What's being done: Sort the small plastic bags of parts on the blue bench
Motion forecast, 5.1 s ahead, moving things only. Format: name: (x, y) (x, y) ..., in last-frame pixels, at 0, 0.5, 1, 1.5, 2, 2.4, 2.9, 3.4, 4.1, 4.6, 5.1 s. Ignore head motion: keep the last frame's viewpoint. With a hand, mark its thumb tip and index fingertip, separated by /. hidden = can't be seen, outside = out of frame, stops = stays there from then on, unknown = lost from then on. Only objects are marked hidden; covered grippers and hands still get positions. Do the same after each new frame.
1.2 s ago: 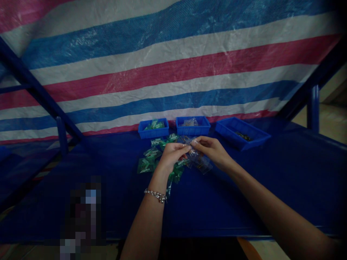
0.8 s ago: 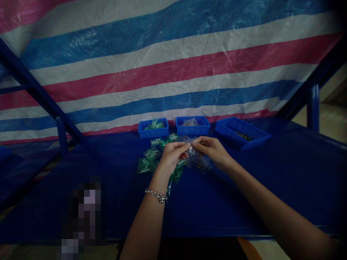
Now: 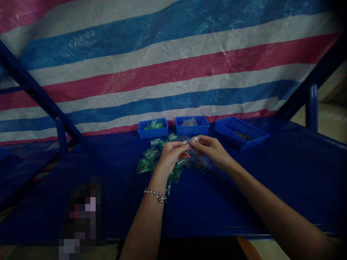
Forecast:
left hand: (191, 147)/(190, 147) (184, 137)/(190, 152) (186, 146)/(188, 148) (189, 146)/(188, 150) (189, 146)/(189, 152) (189, 147)/(188, 151) (190, 147)/(185, 151) (191, 146)/(186, 150) (187, 143)/(184, 148) stops
right hand: (192, 144)/(191, 144) (193, 143)/(192, 142) (191, 149)/(188, 146) (191, 144)/(190, 146) (191, 146)/(193, 149) stops

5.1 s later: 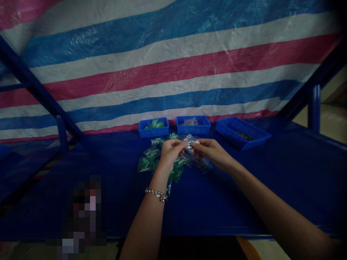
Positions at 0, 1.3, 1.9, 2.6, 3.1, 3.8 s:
left hand: (188, 141)/(186, 147) (186, 139)/(183, 146) (186, 139)/(183, 146) (184, 138)/(184, 143) (184, 141)/(183, 143) (185, 145)/(189, 141)

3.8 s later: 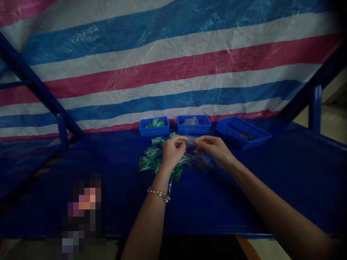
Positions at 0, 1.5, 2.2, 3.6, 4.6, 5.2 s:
small clear plastic bag of parts: (190, 142) (190, 140) (189, 140) (189, 146) (226, 163) hidden
left hand: (185, 144)/(189, 140) (192, 145)/(192, 149) (192, 145)/(191, 148) (187, 141)/(185, 138) (181, 142)/(183, 141) (184, 145)/(187, 144)
right hand: (195, 141)/(195, 144) (197, 143)/(197, 133) (194, 144)/(193, 141) (192, 145)/(194, 148) (198, 132)/(197, 133) (195, 143)/(193, 145)

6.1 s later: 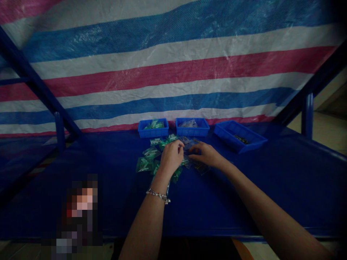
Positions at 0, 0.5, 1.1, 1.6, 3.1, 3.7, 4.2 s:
small clear plastic bag of parts: hidden hidden (193, 156) (192, 154) (188, 147) stops
left hand: (181, 149)/(186, 148) (181, 148)/(186, 148) (182, 149)/(186, 148) (182, 149)/(186, 148) (190, 153)/(188, 146) (190, 152)/(188, 146) (187, 148)/(187, 144)
right hand: (190, 156)/(189, 153) (191, 163)/(189, 154) (193, 164)/(190, 157) (198, 158)/(189, 156) (190, 150)/(190, 151) (189, 150)/(192, 153) (191, 147)/(193, 150)

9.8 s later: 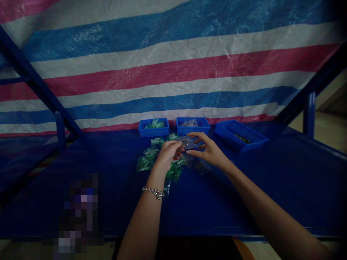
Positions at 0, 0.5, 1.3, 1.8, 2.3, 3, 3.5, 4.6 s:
left hand: (183, 142)/(184, 146) (187, 143)/(187, 148) (189, 144)/(189, 148) (189, 144)/(188, 147) (188, 144)/(188, 148) (189, 144)/(188, 148) (188, 142)/(187, 144) (185, 141)/(185, 139)
right hand: (187, 153)/(187, 137) (190, 145)/(191, 149) (193, 142)/(193, 146) (193, 141)/(193, 145) (193, 141)/(193, 146) (192, 142)/(193, 146) (191, 145)/(194, 149) (189, 146)/(191, 150)

